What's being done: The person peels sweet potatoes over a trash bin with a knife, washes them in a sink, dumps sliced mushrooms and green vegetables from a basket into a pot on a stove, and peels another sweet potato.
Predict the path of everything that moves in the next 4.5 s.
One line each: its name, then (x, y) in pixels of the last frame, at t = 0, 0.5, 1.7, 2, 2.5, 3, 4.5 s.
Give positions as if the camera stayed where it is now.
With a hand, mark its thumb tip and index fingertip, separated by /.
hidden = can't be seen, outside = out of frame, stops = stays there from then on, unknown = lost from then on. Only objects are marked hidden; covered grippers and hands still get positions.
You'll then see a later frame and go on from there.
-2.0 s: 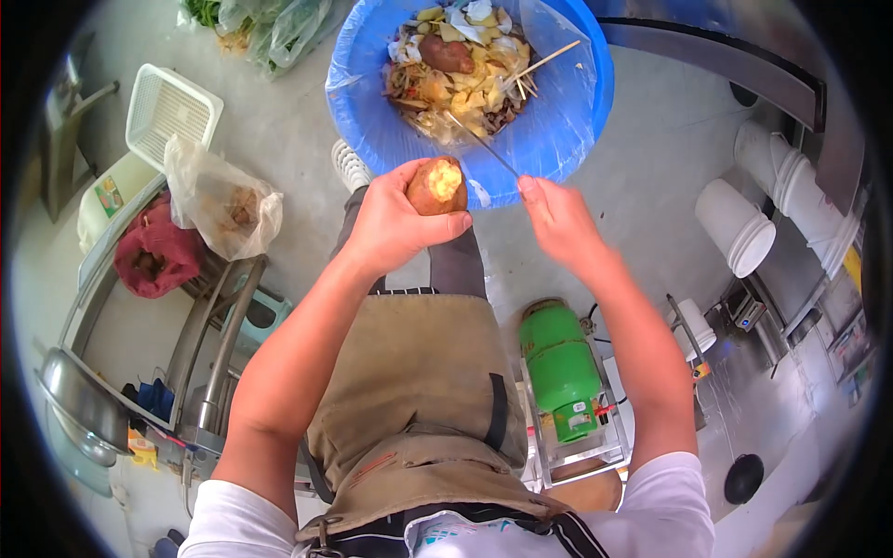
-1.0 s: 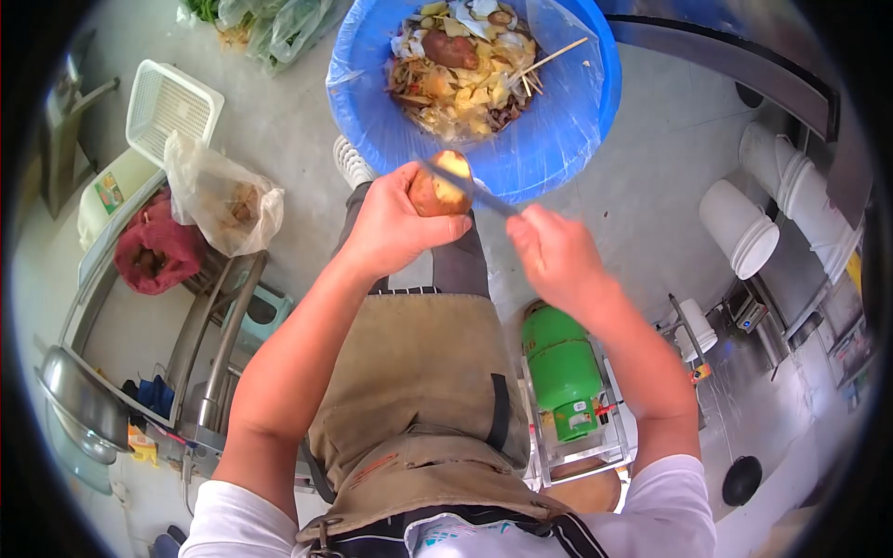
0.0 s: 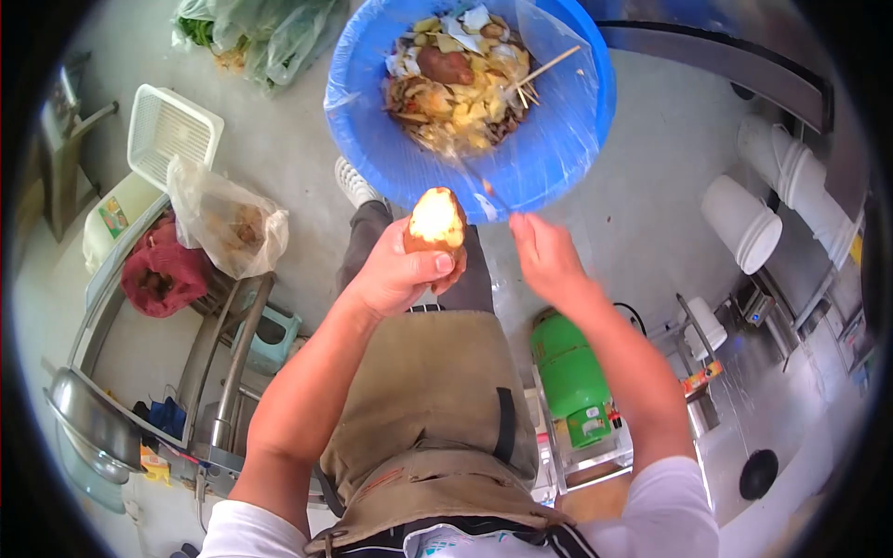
partly peeled sweet potato: (435, 227) (436, 202) (460, 198) (450, 210) (455, 224) (459, 203) (440, 220)
kitchen knife: (495, 197) (476, 218) (474, 226) (501, 197) (522, 192) (478, 235) (503, 209)
left hand: (452, 257)/(460, 237) (449, 230)/(454, 225) (475, 250)/(467, 216) (470, 254)/(465, 206) (455, 237)/(465, 192) (473, 244)/(462, 212) (456, 247)/(440, 225)
right hand: (507, 212)/(522, 227) (487, 238)/(507, 245) (499, 247)/(526, 256) (522, 234)/(537, 247) (541, 214)/(550, 237) (501, 260)/(531, 265) (522, 231)/(540, 247)

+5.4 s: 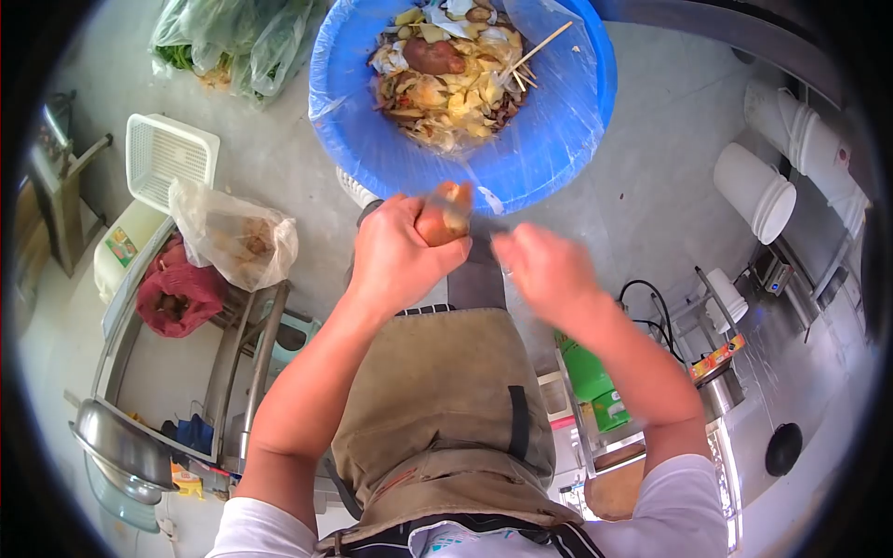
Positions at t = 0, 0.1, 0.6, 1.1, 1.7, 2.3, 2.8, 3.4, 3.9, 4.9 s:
partly peeled sweet potato: (445, 215) (445, 220) (441, 221) (445, 206) (439, 207) (590, 467) (608, 491) (426, 227) (420, 195) (442, 204)
kitchen knife: (477, 223) (513, 175) (500, 178) (462, 242) (494, 185) (511, 168) (519, 167) (537, 168) (450, 232) (504, 175)
left hand: (456, 244)/(439, 213) (456, 249)/(438, 217) (450, 235)/(435, 199) (458, 239)/(449, 211) (457, 236)/(447, 203) (562, 443)/(535, 420) (599, 490)/(594, 436) (465, 276)/(435, 186) (376, 170)/(438, 188) (458, 230)/(452, 182)
right hand: (499, 244)/(525, 249) (522, 214)/(545, 226) (520, 201)/(537, 214) (488, 258)/(515, 259) (510, 205)/(528, 222) (534, 203)/(531, 234) (541, 200)/(536, 233) (542, 213)/(533, 239) (473, 258)/(488, 258) (518, 209)/(506, 246)

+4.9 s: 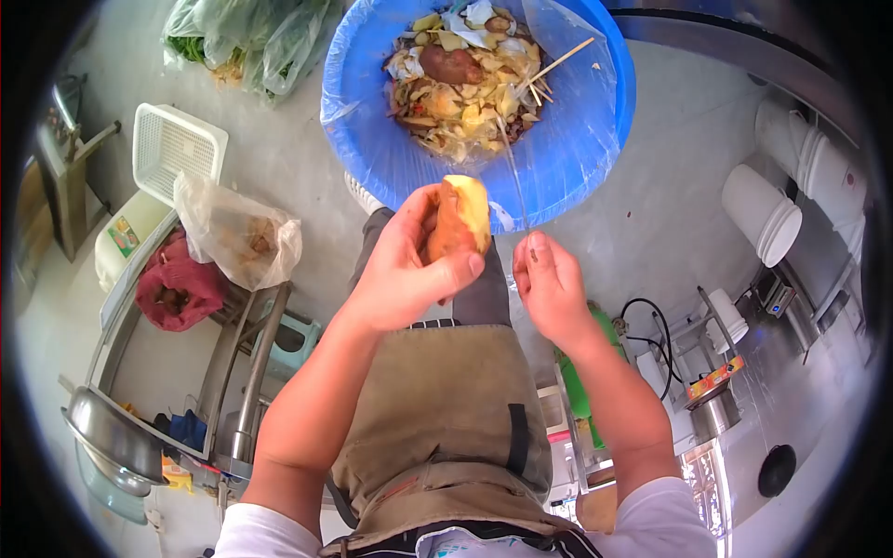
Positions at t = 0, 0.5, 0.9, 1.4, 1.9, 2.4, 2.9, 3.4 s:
partly peeled sweet potato: (458, 223) (484, 533) (523, 543) (447, 227) (455, 234) (444, 228) (456, 217) (455, 209)
kitchen knife: (520, 195) (550, 190) (535, 208) (513, 233) (519, 190) (521, 188) (483, 246) (481, 236)
left hand: (474, 253)/(467, 200) outside/(578, 483) outside/(566, 490) (482, 267)/(464, 196) (473, 266)/(464, 199) (455, 250)/(446, 185) (473, 243)/(455, 193) (462, 234)/(446, 184)
right hand: (533, 231)/(518, 268) (565, 225)/(535, 264) unknown

